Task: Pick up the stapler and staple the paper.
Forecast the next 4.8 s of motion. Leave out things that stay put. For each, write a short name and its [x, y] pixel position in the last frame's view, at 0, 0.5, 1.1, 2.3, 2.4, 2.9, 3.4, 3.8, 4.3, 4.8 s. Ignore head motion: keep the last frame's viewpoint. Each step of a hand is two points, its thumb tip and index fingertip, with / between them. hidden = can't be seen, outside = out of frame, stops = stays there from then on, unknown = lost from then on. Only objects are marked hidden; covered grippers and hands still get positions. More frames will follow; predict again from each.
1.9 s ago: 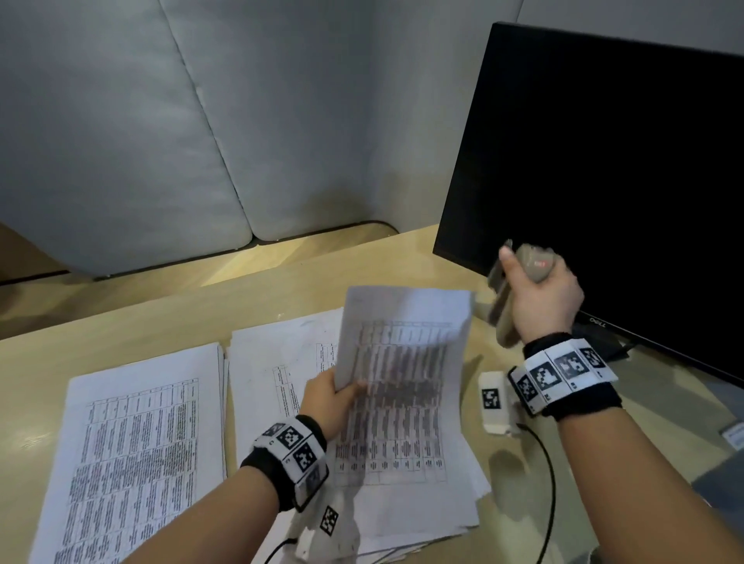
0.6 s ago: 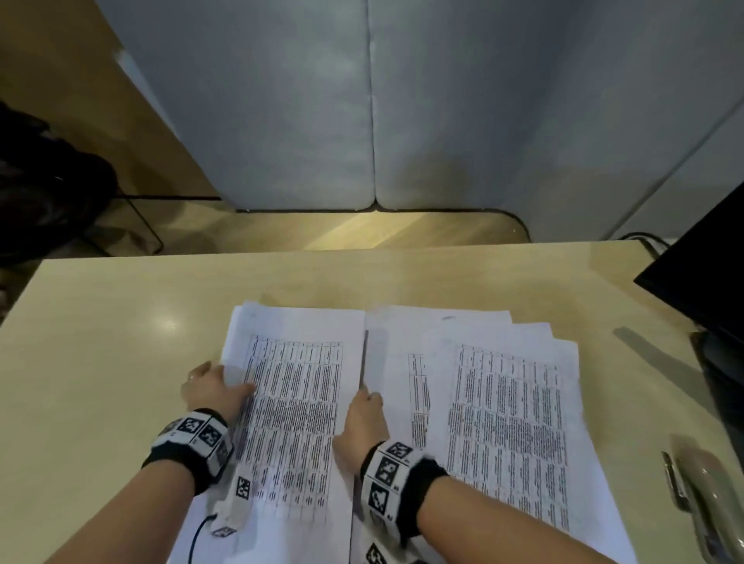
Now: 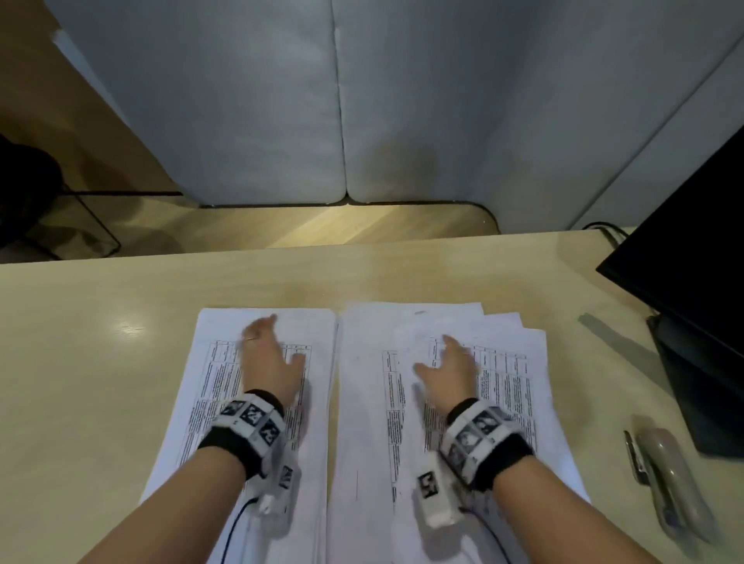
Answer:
beige stapler: [671, 483] [671, 483] hidden [555, 424] [548, 421] [556, 414] [554, 432] [551, 436] [573, 433] [705, 506]
set of printed sheets: [482, 419] [481, 429] [527, 447] [555, 510] [552, 510] [549, 506] [553, 508] [556, 513] [555, 519] [544, 499]
left hand: [297, 354]/[273, 318] [442, 365]/[387, 340] [457, 363]/[402, 290] [500, 383]/[489, 398] [497, 384]/[489, 400] [507, 400]/[501, 413] [509, 407]/[491, 414] [500, 403]/[485, 407] [514, 418]/[510, 421] [484, 410]/[479, 406]
right hand: [413, 364]/[446, 335] [512, 393]/[548, 370] [569, 372]/[567, 351] [514, 410]/[533, 400] [507, 411]/[527, 399] [502, 404]/[533, 403] [505, 412]/[526, 408] [497, 436]/[530, 423] [508, 418]/[531, 417] [612, 439]/[635, 451]

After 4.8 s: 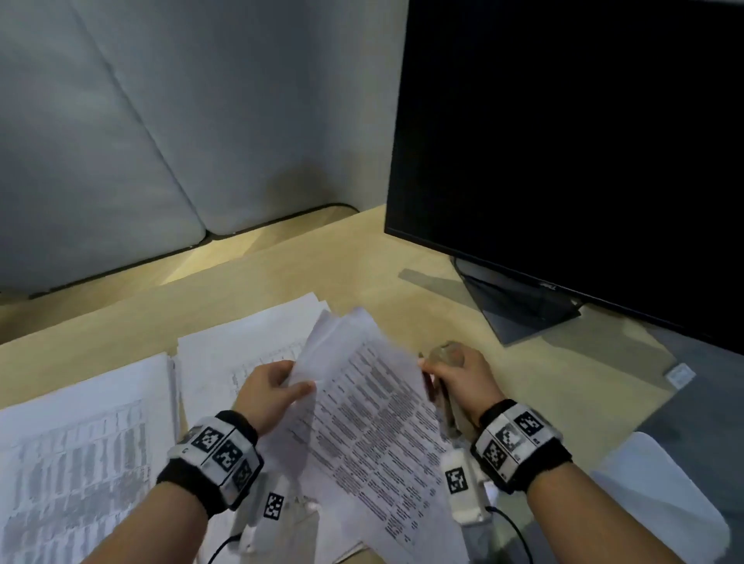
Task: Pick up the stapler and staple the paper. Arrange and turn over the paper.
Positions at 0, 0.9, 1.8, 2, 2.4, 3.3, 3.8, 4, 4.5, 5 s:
beige stapler: [445, 384] [660, 479] [538, 389] [538, 389] [538, 389] [538, 389] hidden hidden hidden hidden
set of printed sheets: [372, 436] [378, 444] [374, 433] [366, 439] [375, 431] [372, 439] [382, 398] [364, 359] [370, 321] [363, 327]
left hand: [315, 384]/[312, 383] [312, 399]/[297, 401] [319, 384]/[326, 336] [307, 375]/[318, 348] [316, 372]/[319, 348] [329, 379]/[329, 375] [288, 363]/[260, 340] [296, 355]/[271, 318] [307, 341]/[294, 312] [306, 322]/[308, 315]
right hand: [416, 363]/[430, 365] [633, 459]/[653, 464] [387, 360]/[390, 329] [387, 358]/[382, 351] [383, 351]/[386, 356] [366, 376]/[384, 371] [398, 342]/[407, 300] [418, 320]/[410, 283] [405, 321]/[419, 287] [413, 310]/[417, 294]

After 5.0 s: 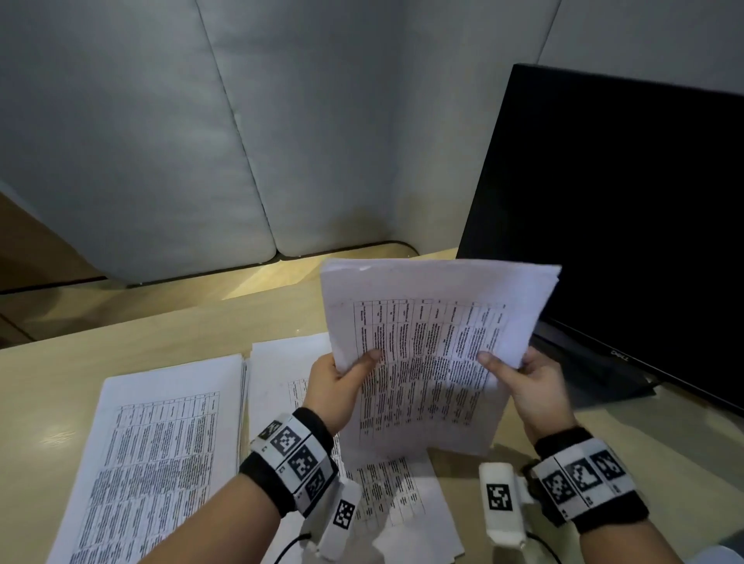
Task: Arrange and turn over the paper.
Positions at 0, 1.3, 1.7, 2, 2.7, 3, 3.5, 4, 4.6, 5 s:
beige stapler: hidden [480, 295] [508, 295] [563, 388] hidden hidden hidden hidden [524, 446] [524, 446]
set of printed sheets: [428, 363] [430, 419] [427, 425] [405, 424] [415, 345] [409, 353] [406, 345] [404, 345] [423, 440] [422, 437]
left hand: [377, 348]/[379, 343] [404, 395]/[408, 401] [405, 393]/[403, 412] [366, 389]/[364, 401] [360, 342]/[362, 340] [364, 345]/[354, 325] [362, 353]/[352, 325] [360, 330]/[312, 275] [381, 364]/[367, 383] [388, 374]/[362, 395]
right hand: [477, 355]/[482, 340] [484, 238]/[489, 244] [519, 244]/[522, 254] [555, 357]/[583, 370] [471, 340]/[474, 334] [461, 348]/[464, 334] [450, 338]/[459, 316] [448, 344]/[459, 318] [520, 395]/[522, 374] [504, 366]/[521, 350]

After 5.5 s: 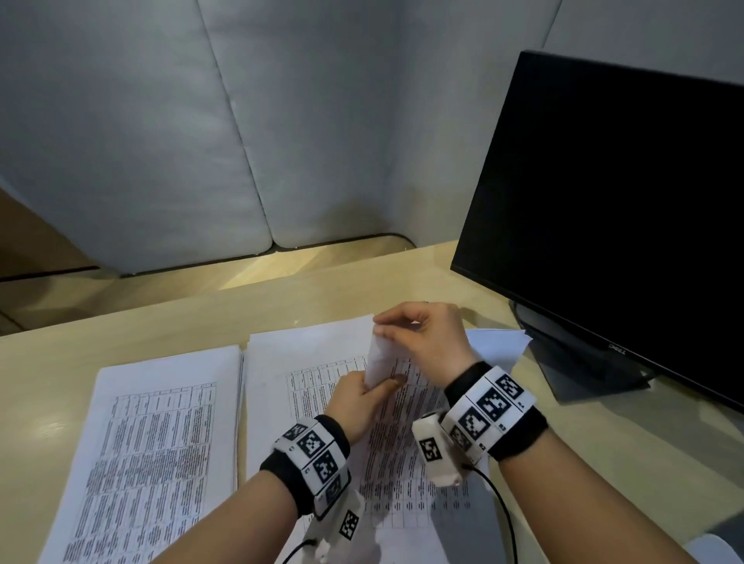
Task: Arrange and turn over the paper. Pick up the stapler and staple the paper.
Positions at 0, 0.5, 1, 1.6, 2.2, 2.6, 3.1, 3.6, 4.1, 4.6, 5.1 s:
beige stapler: hidden hidden hidden [541, 381] [441, 292] [428, 316] [502, 353] [509, 393] [515, 431] stops
set of printed sheets: [424, 436] [425, 440] [419, 446] [420, 435] [424, 441] [428, 452] [404, 442] [393, 429] [181, 464] [147, 474] [147, 474]
left hand: [401, 378]/[393, 398] [402, 395]/[395, 399] [385, 413]/[381, 424] [382, 404]/[372, 415] [393, 408]/[392, 420] [392, 415]/[392, 432] [368, 412]/[360, 425] [356, 399]/[346, 409] [125, 428]/[115, 437] [149, 425]/[131, 387] [296, 400]/[249, 375]
right hand: [378, 328]/[373, 322] [381, 331]/[382, 331] [393, 322]/[389, 314] [538, 392]/[559, 398] [410, 276]/[425, 271] [412, 269]/[413, 295] [484, 331]/[508, 346] [478, 369]/[497, 363] [238, 438]/[261, 370] [240, 430]/[267, 390] [366, 398]/[400, 366]

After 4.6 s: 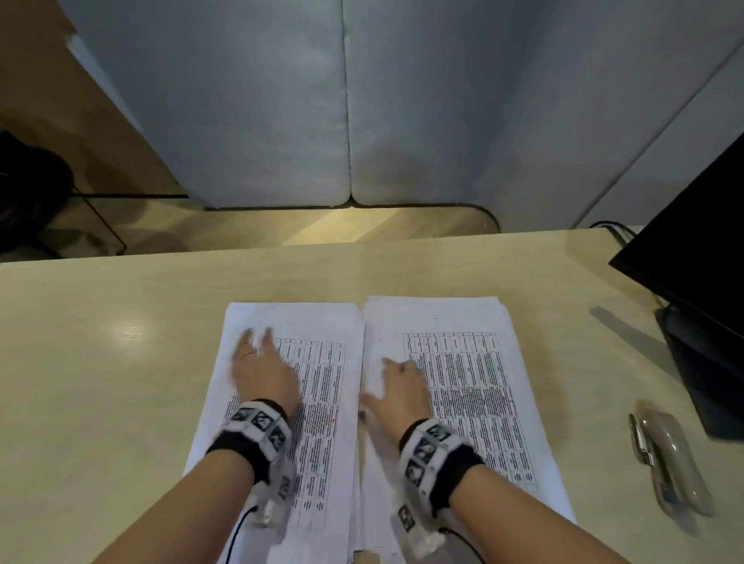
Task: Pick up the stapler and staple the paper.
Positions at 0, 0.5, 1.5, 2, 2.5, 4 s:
beige stapler: [672, 463] [672, 463] [666, 449] [664, 442] [565, 403] [566, 412]
set of printed sheets: [459, 407] [462, 411] [559, 463] [597, 480] [617, 490] [643, 485]
left hand: [277, 368]/[262, 328] [417, 373]/[368, 337] [495, 363]/[477, 310] [505, 375]/[497, 379] [510, 371]/[511, 379] [521, 400]/[516, 404]
right hand: [364, 392]/[387, 357] [486, 385]/[522, 359] [566, 383]/[562, 361] [646, 425]/[643, 436] [520, 401]/[537, 384] [520, 399]/[537, 390]

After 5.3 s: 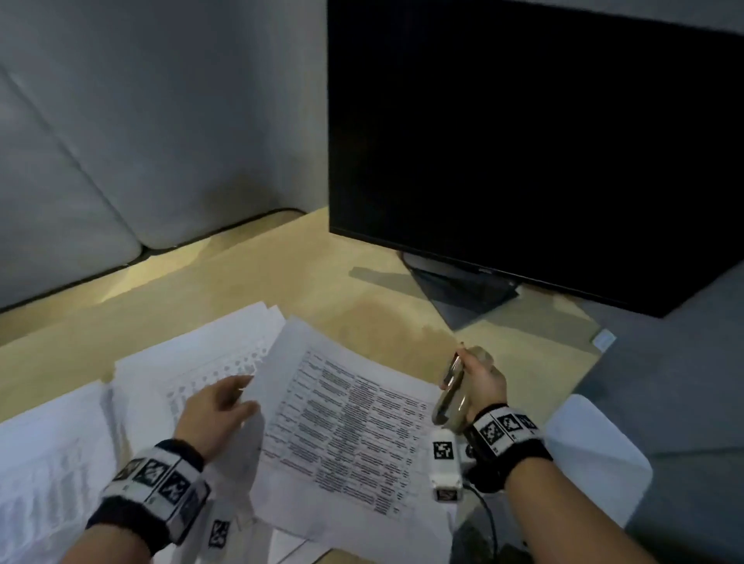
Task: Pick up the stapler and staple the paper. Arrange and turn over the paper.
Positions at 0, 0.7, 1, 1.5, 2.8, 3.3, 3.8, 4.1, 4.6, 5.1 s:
beige stapler: [457, 390] [566, 477] [507, 371] hidden hidden hidden [399, 365] [399, 365] [399, 365] [426, 351]
set of printed sheets: [349, 433] [352, 438] [356, 430] [338, 420] [331, 425] [301, 377] [282, 301] [290, 301] [304, 313] [318, 369]
left hand: [256, 406]/[254, 385] [276, 411]/[259, 409] [275, 405]/[262, 405] [248, 381]/[248, 387] [256, 369]/[254, 329] [230, 361]/[233, 353] [220, 310]/[200, 287] [234, 297]/[226, 284] [239, 301]/[244, 292] [270, 348]/[274, 362]
right hand: [454, 349]/[451, 364] [550, 475]/[551, 470] [504, 359]/[519, 359] [408, 344]/[417, 310] [323, 353]/[321, 345] [327, 310]/[346, 272] [339, 289]/[334, 261] [340, 279]/[342, 254] [350, 292]/[348, 279] [428, 346]/[443, 350]

